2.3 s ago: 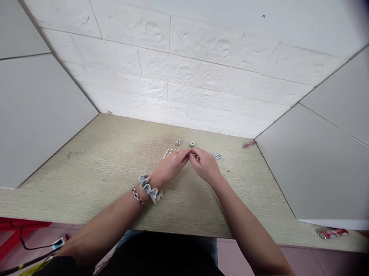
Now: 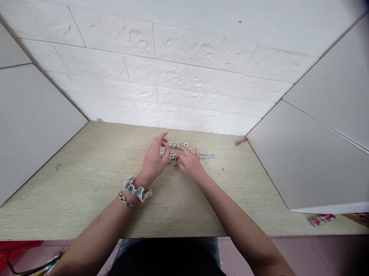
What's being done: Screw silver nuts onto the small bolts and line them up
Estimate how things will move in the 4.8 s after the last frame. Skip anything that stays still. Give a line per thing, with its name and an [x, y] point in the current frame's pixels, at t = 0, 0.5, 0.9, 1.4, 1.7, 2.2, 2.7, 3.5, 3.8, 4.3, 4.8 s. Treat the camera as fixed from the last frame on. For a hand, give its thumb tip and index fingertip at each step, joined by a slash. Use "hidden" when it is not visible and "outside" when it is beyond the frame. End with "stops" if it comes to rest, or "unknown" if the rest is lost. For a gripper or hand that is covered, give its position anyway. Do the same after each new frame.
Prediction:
small silver bolt: [175, 159] [181, 154] [180, 151] [180, 150] [180, 151] [180, 151] [181, 156] [183, 157] stops
flat silver washer: hidden hidden hidden [187, 144] [186, 144] [188, 143] [186, 152] [182, 157] [182, 157] [183, 159] hidden
small silver nut: hidden hidden hidden hidden hidden hidden hidden hidden [195, 157] [194, 155] [185, 152]
left hand: [168, 147]/[168, 133] [181, 160]/[185, 151] [180, 156]/[181, 150] [179, 155]/[181, 147] [179, 155]/[182, 147] [179, 155]/[181, 147] [185, 156]/[188, 155] [187, 161]/[188, 158] [188, 163]/[188, 156] [189, 164]/[189, 158] [186, 159]/[187, 162]
right hand: [176, 162]/[176, 162] [185, 154]/[184, 155] [188, 147]/[188, 141] [182, 146]/[186, 148] [183, 146]/[186, 149] [184, 144]/[186, 144] [182, 155]/[180, 149] [195, 149]/[199, 133] [206, 152]/[200, 150] [193, 155]/[193, 158] [189, 152]/[185, 150]

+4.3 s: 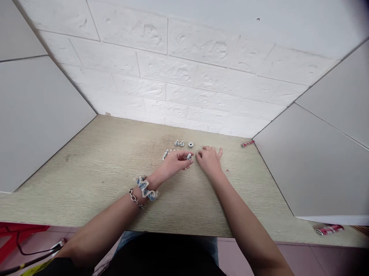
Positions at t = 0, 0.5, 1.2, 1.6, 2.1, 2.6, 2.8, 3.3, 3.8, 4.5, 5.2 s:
small silver nut: [200, 154] [194, 149] [189, 155] [190, 155] [189, 154] [189, 155] stops
left hand: [195, 162]/[195, 157] [192, 157]/[193, 161] [187, 158]/[191, 159] [187, 158]/[189, 160] [186, 158]/[189, 159] [187, 158]/[190, 158] [188, 159]/[191, 157] [188, 161]/[188, 161] [188, 162]/[188, 162] [189, 161]/[190, 159] [190, 162]/[190, 163]
right hand: [198, 154]/[198, 157] [195, 151]/[191, 149] [190, 156]/[187, 157] [192, 156]/[191, 152] [191, 158]/[189, 155] [191, 157]/[189, 156] [190, 159]/[184, 157] [191, 156]/[196, 168] [193, 154]/[199, 169] [189, 158]/[187, 157] [189, 157]/[190, 165]

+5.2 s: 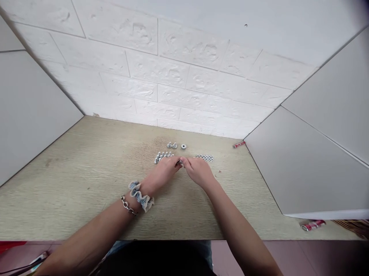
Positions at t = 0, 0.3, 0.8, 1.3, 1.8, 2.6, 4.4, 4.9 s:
small silver bolt: [179, 162] [180, 160] [179, 160] [180, 159] [179, 159] [182, 160] [179, 147] [179, 147]
left hand: [182, 165]/[182, 166] [182, 164]/[183, 163] [182, 163]/[182, 165] [180, 163]/[183, 161] [179, 162]/[183, 160] [179, 163]/[185, 160] [165, 142]/[168, 148] [161, 140]/[164, 144]
right hand: [182, 160]/[183, 168] [181, 162]/[180, 165] [181, 160]/[181, 166] [181, 161]/[179, 162] stops

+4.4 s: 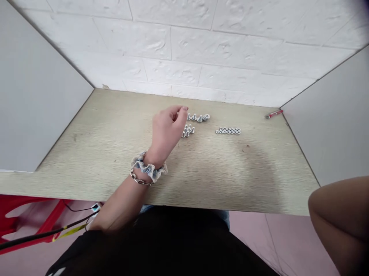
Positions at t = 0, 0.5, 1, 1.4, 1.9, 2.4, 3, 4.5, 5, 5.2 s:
small silver bolt: hidden hidden hidden [192, 129] [202, 127] [192, 111] [196, 114] [201, 120] [207, 128] [206, 130]
flat silver washer: hidden hidden hidden hidden hidden hidden [205, 117] [214, 111] [210, 126] [209, 130]
left hand: [186, 110]/[189, 118] [181, 109]/[184, 114] [185, 111]/[186, 115] [188, 117]/[190, 119] [206, 131]/[207, 127] [196, 115]/[195, 115] [198, 118]/[197, 118] [202, 125]/[201, 123] [211, 132]/[211, 131] [210, 134]/[209, 129]

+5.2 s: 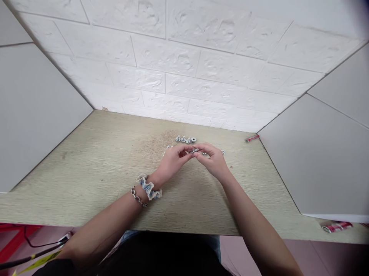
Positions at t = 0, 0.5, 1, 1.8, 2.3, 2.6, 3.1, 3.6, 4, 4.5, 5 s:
small silver nut: hidden [205, 152] [203, 152] [190, 150] [189, 150] [189, 152] stops
left hand: [196, 154]/[196, 150] [196, 155]/[196, 147] [195, 153]/[196, 152] [189, 153]/[193, 150] [187, 153]/[190, 154] [189, 154]/[191, 154] [189, 154]/[192, 154] [189, 152]/[191, 150] [189, 153]/[191, 152] stops
right hand: [194, 154]/[191, 147] [206, 152]/[204, 150] [202, 153]/[203, 153] [192, 154]/[188, 151] [192, 156]/[184, 152] [192, 155]/[186, 151] [190, 156]/[190, 154] [194, 154]/[193, 153] [195, 153]/[198, 165] [193, 156]/[188, 151] [192, 156]/[190, 153]

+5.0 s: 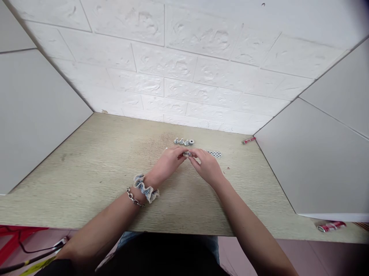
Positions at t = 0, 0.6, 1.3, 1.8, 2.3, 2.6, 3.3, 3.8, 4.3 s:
right hand: [190, 158]/[188, 155] [194, 154]/[195, 162] [192, 156]/[194, 160] [191, 155]/[193, 160] [191, 155]/[192, 160] [190, 156]/[190, 162] [189, 157]/[190, 158] stops

